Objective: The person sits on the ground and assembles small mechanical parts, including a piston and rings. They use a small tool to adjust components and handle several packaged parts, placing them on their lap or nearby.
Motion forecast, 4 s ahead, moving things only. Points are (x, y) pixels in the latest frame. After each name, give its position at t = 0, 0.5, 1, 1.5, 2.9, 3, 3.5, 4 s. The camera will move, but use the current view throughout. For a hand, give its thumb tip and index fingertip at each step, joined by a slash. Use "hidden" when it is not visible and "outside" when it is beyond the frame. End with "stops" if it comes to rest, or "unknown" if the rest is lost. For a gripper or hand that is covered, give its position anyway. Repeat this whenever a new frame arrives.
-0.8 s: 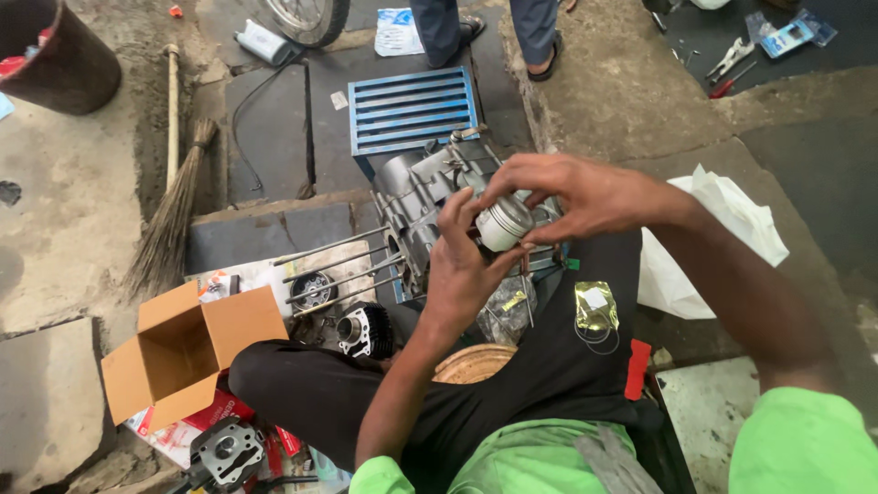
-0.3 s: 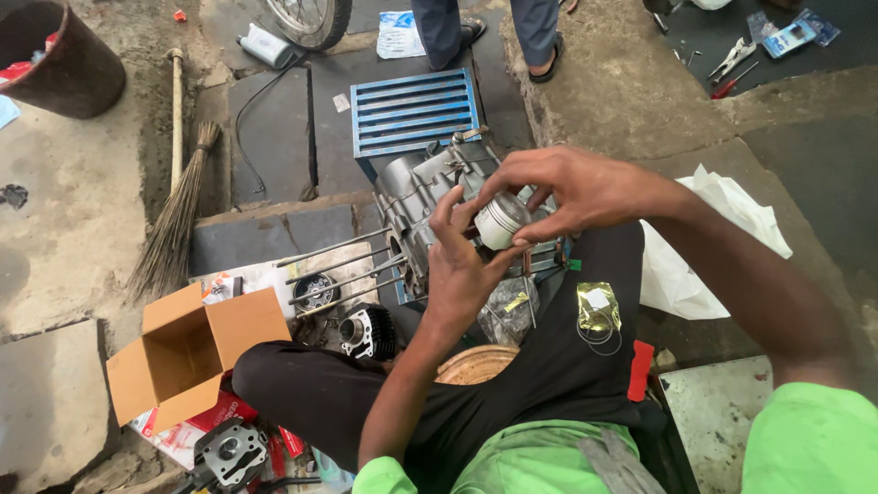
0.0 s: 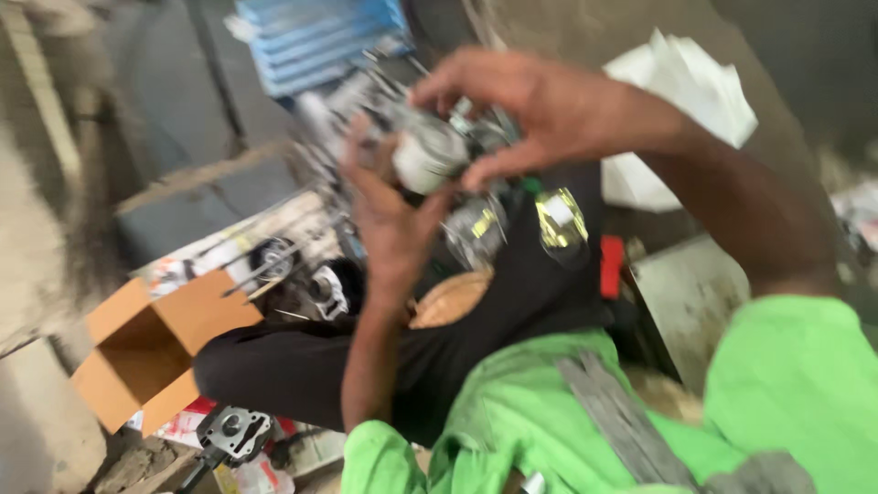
silver piston: (429, 154) (386, 169) (378, 176) (400, 159) (411, 141) (412, 144) (388, 166) (404, 166)
thin metal piston ring: hidden hidden hidden hidden hidden hidden (555, 236) (557, 207)
left hand: (464, 180)/(364, 120) (437, 195)/(330, 136) (430, 199)/(313, 144) (444, 186)/(324, 115) (452, 165)/(338, 92) (452, 168)/(337, 95) (439, 191)/(326, 130) (446, 190)/(349, 124)
right hand: (479, 179)/(434, 104) (572, 236)/(584, 234) (565, 240)/(572, 237) (576, 231)/(570, 224) (575, 213)/(572, 209) (576, 213)/(575, 213) (580, 225)/(581, 227) (577, 216)/(575, 214)

